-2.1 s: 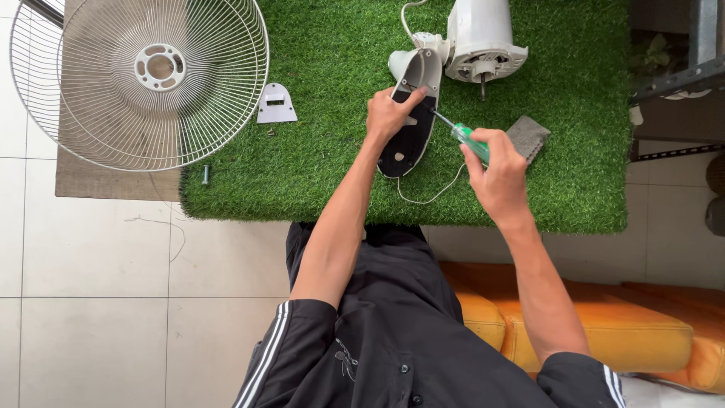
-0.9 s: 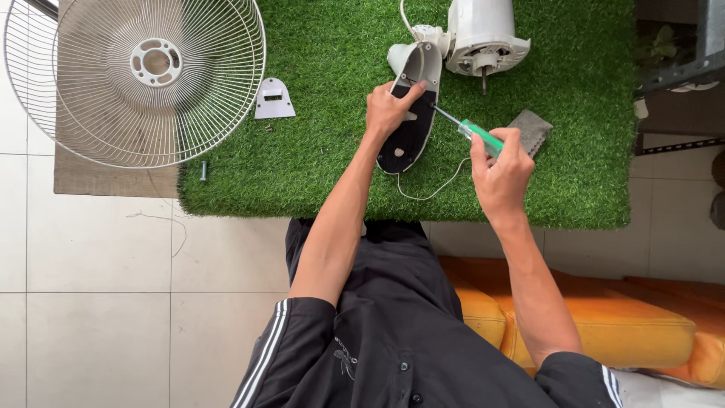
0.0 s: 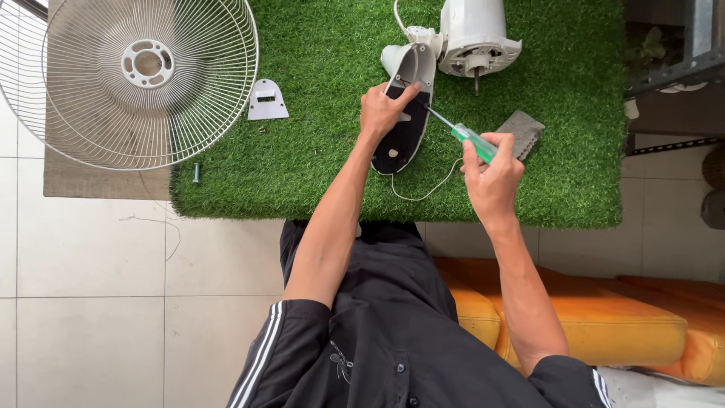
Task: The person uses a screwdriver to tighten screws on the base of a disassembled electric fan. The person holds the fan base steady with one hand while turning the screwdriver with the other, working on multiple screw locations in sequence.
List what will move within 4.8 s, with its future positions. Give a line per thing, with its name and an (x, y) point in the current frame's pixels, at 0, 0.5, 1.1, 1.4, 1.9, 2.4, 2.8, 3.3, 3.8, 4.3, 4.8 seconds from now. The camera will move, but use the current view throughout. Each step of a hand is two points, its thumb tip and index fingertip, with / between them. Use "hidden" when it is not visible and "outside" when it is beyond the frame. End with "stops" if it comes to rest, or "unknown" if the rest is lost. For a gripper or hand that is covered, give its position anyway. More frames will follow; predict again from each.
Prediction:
right hand: (466, 140)/(480, 137) (458, 140)/(473, 130) (451, 141)/(471, 125) (455, 135)/(472, 127) (457, 134)/(474, 127) (454, 143)/(468, 131) (460, 133)/(478, 124) (457, 134)/(469, 123) (454, 133)/(476, 117) (456, 135)/(467, 123) (461, 131)/(483, 114)

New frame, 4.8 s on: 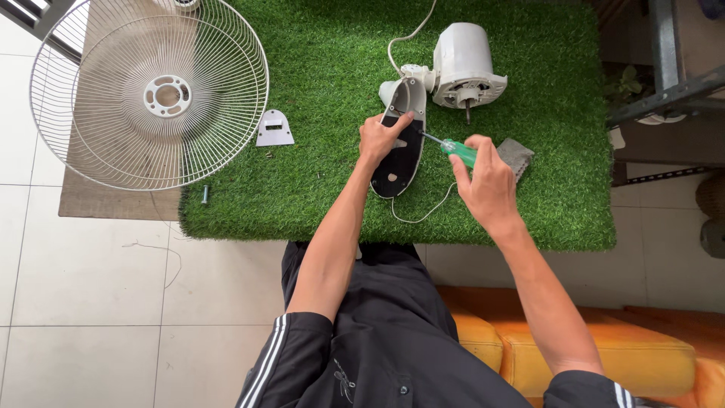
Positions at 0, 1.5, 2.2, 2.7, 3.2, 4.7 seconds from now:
right hand: (452, 157)/(471, 142) (450, 168)/(455, 154) (453, 175)/(461, 158) (450, 160)/(462, 152) (456, 171)/(460, 152) (455, 167)/(459, 149)

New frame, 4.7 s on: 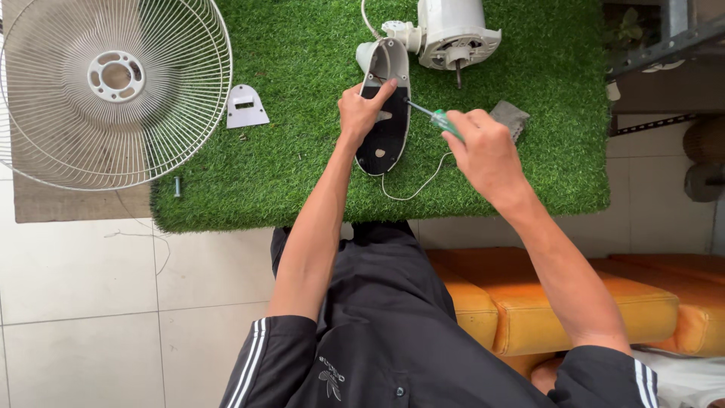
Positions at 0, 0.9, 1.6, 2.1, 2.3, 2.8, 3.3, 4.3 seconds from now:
green-handled screwdriver: (439, 119) (441, 121) (456, 127) (427, 127) stops
white fan base with black plate: (384, 113) (382, 117) (386, 116) (399, 107) stops
gray cloth: (510, 118) (510, 118) (510, 118) (510, 118) (510, 118) (511, 120) (512, 125) (423, 166)
small white plastic cover plate: (245, 108) (245, 108) (245, 108) (245, 108) (245, 108) (248, 107) (275, 107) (425, 120)
left hand: (395, 83)/(387, 87) (393, 84)/(385, 93) (388, 99)/(364, 77) (341, 137)/(334, 126) (283, 125)/(285, 116) (251, 109)/(251, 88) (261, 95)/(263, 93) (349, 113)/(365, 60)
right hand: (444, 135)/(448, 114) (451, 141)/(455, 119) (470, 143)/(467, 136) (426, 145)/(437, 131) (430, 143)/(438, 131) (483, 133)/(505, 124) (498, 121)/(504, 116) (385, 144)/(387, 108)

